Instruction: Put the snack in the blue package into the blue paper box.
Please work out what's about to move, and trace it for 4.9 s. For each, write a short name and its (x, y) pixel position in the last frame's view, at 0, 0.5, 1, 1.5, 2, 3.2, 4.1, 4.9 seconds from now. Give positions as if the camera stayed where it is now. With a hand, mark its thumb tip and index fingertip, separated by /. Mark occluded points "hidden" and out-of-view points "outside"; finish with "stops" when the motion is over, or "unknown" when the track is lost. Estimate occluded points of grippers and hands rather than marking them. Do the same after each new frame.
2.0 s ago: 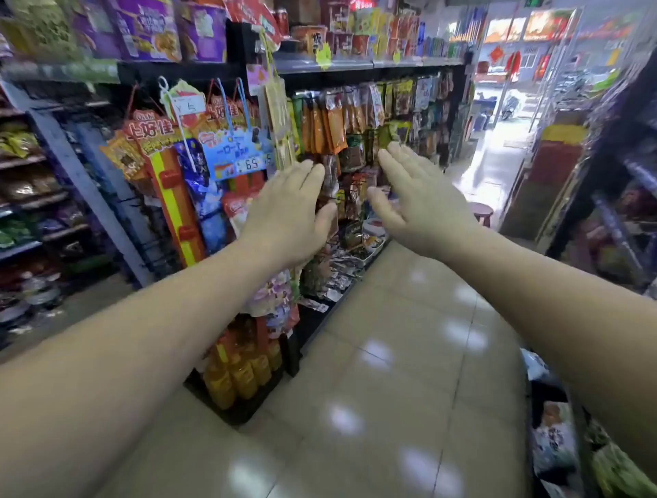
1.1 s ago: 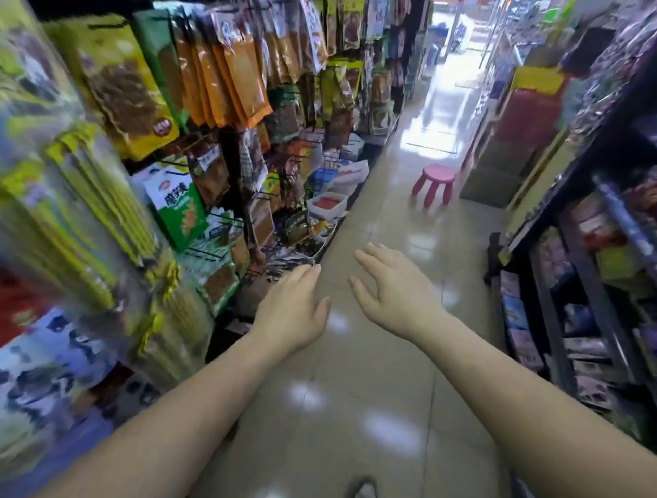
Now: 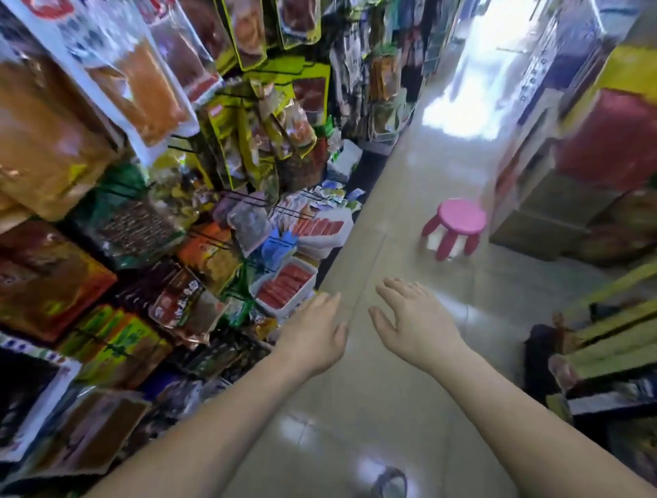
blue snack packet: hidden (355, 194) (355, 194) (355, 194) (355, 194) (355, 194) (357, 189) (359, 181)
left hand: (345, 323)/(337, 298) (410, 175)/(399, 170) (408, 112)/(398, 113) (397, 105)/(386, 107) (384, 134)/(374, 138) (375, 175)/(364, 173) (361, 191)/(352, 187) (349, 181)/(339, 177)
right hand: (378, 315)/(384, 303) (430, 162)/(429, 168) (416, 98)/(414, 101) (401, 89)/(395, 95) (382, 122)/(375, 125) (379, 168)/(371, 168) (362, 186)/(356, 183) (359, 183)/(359, 181)

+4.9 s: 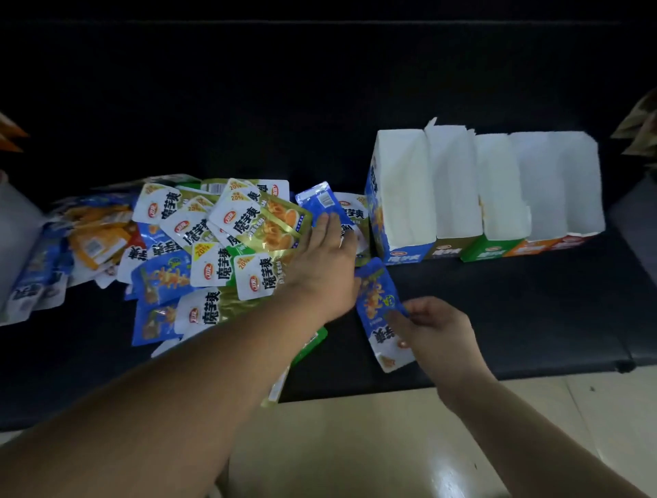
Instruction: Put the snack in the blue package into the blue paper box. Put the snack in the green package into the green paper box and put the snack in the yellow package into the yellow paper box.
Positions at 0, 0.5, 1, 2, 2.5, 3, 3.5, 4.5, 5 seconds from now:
blue snack packet: (383, 313) (392, 318) (405, 307) (419, 278) (518, 299) (551, 279) (575, 306) stops
blue snack packet: (325, 211) (330, 240) (332, 260) (454, 293) (545, 309) (568, 285) (573, 293) stops
yellow snack packet: (269, 388) (269, 388) (269, 388) (269, 388) (269, 388) (269, 388) (269, 388) (192, 327) (224, 339)
yellow snack packet: (262, 274) (262, 274) (262, 274) (262, 274) (262, 274) (262, 274) (262, 274) (295, 271) (306, 303)
left hand: (365, 269)/(351, 220) (345, 266)/(318, 255) (353, 291)/(323, 270) (463, 335)/(450, 300) (510, 325)/(495, 288) (452, 328)/(451, 302) (340, 363)/(346, 345) (211, 329)/(172, 299) (260, 300)/(269, 291)
right hand: (386, 315)/(395, 313) (399, 318)/(405, 320) (411, 310)/(414, 314) (478, 292)/(441, 294) (556, 317)/(568, 300) (562, 325)/(563, 299) (350, 343)/(340, 338) (335, 275)/(331, 277) (330, 370)/(303, 347)

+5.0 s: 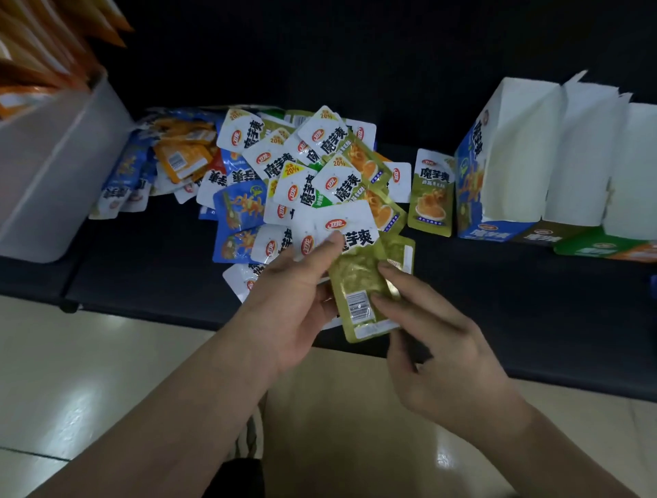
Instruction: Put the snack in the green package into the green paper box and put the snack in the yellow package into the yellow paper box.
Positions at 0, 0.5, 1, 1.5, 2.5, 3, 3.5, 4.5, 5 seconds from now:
yellow snack packet: (355, 269) (429, 283) (443, 307) (596, 341) (625, 315) (602, 318) (609, 312) (619, 314) (614, 317)
yellow snack packet: (395, 257) (404, 252) (432, 266) (581, 307) (643, 300) outside outside outside (656, 295)
green snack packet: (361, 295) (362, 293) (354, 265) (540, 325) (558, 320) (557, 318) (578, 313) (569, 301) (569, 301)
left hand: (340, 244)/(345, 238) (356, 282)/(351, 257) (360, 281)/(350, 277) (548, 334)/(548, 345) (559, 392)/(556, 348) (551, 384)/(562, 344) (589, 386)/(589, 338) (582, 396)/(580, 342) (367, 343)/(371, 311)
right hand: (398, 331)/(376, 302) (423, 294)/(417, 286) (443, 312)/(452, 276) (613, 363)/(614, 336) (616, 372)/(614, 333) (617, 377)/(618, 336) (632, 361)/(633, 321) (638, 351)/(640, 313) (418, 334)/(406, 302)

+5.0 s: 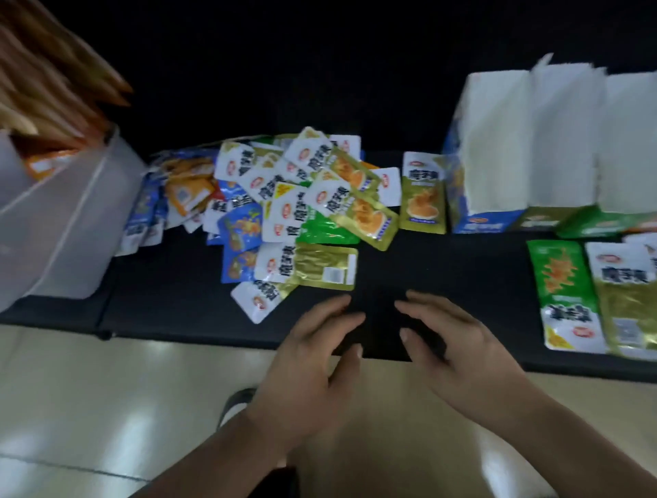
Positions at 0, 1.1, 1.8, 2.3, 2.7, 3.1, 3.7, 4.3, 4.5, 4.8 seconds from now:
green snack packets: (311, 218) (313, 232) (329, 227) (501, 325) (543, 283) (545, 250) (550, 287) stops
yellow snack packet: (306, 265) (289, 306) (289, 301) (289, 301) (289, 301) (289, 301) (291, 279) (360, 260) (384, 255) (414, 265)
yellow snack packet: (351, 209) (361, 244) (376, 239) (387, 236) (387, 236) (387, 236) (382, 251) (398, 260) (388, 247) (409, 259)
left hand: (357, 345)/(361, 314) (306, 247)/(275, 217) (288, 188)/(287, 178) (483, 282)/(481, 264) (476, 315)/(485, 299) (381, 313)/(388, 298) (311, 320)/(264, 272) (360, 283)/(372, 282) (386, 281)/(388, 293) (391, 273)/(387, 293)
right hand: (405, 331)/(394, 302) (346, 293)/(348, 250) (364, 263)/(377, 218) (525, 359)/(525, 343) (570, 315)/(599, 298) (483, 292)/(504, 264) (383, 285)/(396, 260) (393, 275)/(380, 240) (406, 261)/(388, 252) (418, 271)/(422, 257)

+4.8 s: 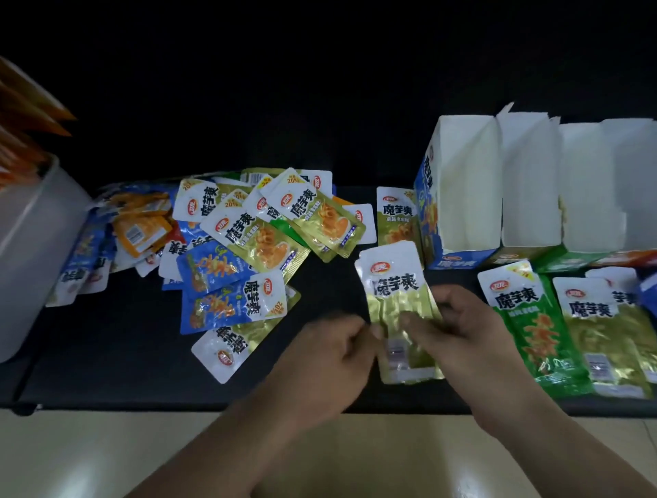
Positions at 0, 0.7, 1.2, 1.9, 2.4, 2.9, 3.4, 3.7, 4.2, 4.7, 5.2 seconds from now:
yellow snack packet: (401, 312) (416, 308) (413, 306) (475, 417) (653, 311) outside hidden hidden hidden hidden hidden
yellow snack packet: (396, 306) (409, 306) (409, 303) hidden hidden hidden hidden hidden hidden hidden hidden
yellow snack packet: (314, 212) (335, 312) (333, 319) (460, 339) outside (611, 321) (619, 331) stops
yellow snack packet: hidden (311, 219) (311, 219) (311, 219) (311, 219) (311, 219) (311, 219) (314, 216) (343, 287) (373, 357) (397, 342)
yellow snack packet: (397, 218) (397, 218) (397, 218) (397, 218) (397, 218) (397, 218) (397, 218) (397, 218) (395, 245) (398, 291) (383, 284)
green snack packet: (269, 208) (269, 208) (269, 208) (269, 208) (269, 208) (269, 208) (269, 208) (269, 208) (292, 209) (339, 264) (346, 262)
yellow snack packet: (255, 237) (255, 237) (255, 237) (255, 237) (255, 237) (255, 237) (255, 237) (255, 237) (237, 228) (285, 278) (303, 286)
left hand: (378, 322)/(373, 344) (346, 345)/(333, 333) (328, 310)/(324, 318) (454, 337)/(455, 351) (572, 352)/(574, 338) (538, 371)/(531, 325) (366, 338)/(369, 304) (332, 271)/(329, 221) (340, 288)/(325, 235) (368, 362)/(354, 300) (388, 356)/(363, 320)
right hand: (404, 318)/(409, 303) (423, 313)/(422, 302) (417, 311)/(418, 297) (492, 321)/(465, 314) outside (650, 338)/outside (410, 326)/(402, 315) (382, 295)/(375, 273) (368, 298)/(388, 261) (382, 351)/(400, 320) (391, 332)/(405, 302)

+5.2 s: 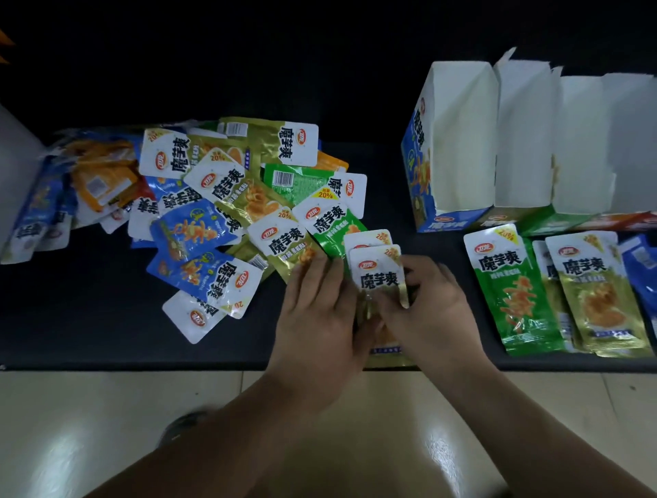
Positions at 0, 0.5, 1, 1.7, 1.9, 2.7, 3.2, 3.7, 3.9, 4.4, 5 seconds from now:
yellow snack packet: (380, 303) (383, 309) (446, 297) (598, 289) (578, 288) stops
yellow snack packet: (369, 244) (371, 246) (427, 235) (624, 246) (621, 252) (627, 293) (627, 293) hidden hidden hidden hidden
green snack packet: (331, 221) (338, 221) (358, 218) (508, 286) (489, 287) stops
yellow snack packet: (284, 244) (344, 272) (344, 272) (344, 272) (344, 272) (325, 260) (357, 281) (367, 274) (371, 275) (372, 282) (376, 241)
yellow snack packet: (236, 190) (236, 190) (236, 190) (236, 190) (236, 190) (236, 190) (238, 189) (316, 275) (319, 279) (316, 285) (363, 282)
left hand: (371, 315)/(347, 281) (341, 245)/(308, 209) (351, 215)/(336, 184) (506, 257)/(486, 245) (486, 281)/(468, 247) (335, 326)/(333, 289) (309, 251)/(316, 232) (338, 311)/(326, 268) (337, 292)/(291, 223) (309, 282)/(290, 221) (350, 254)/(339, 227)
right hand: (374, 293)/(390, 263) (364, 292)/(393, 279) (435, 281)/(466, 254) (593, 278)/(615, 265) (566, 285)/(616, 278) (399, 308)/(397, 292) (347, 285)/(379, 257) (371, 284)/(385, 254) (359, 291)/(391, 255) (373, 283)/(395, 263) (391, 252)/(383, 263)

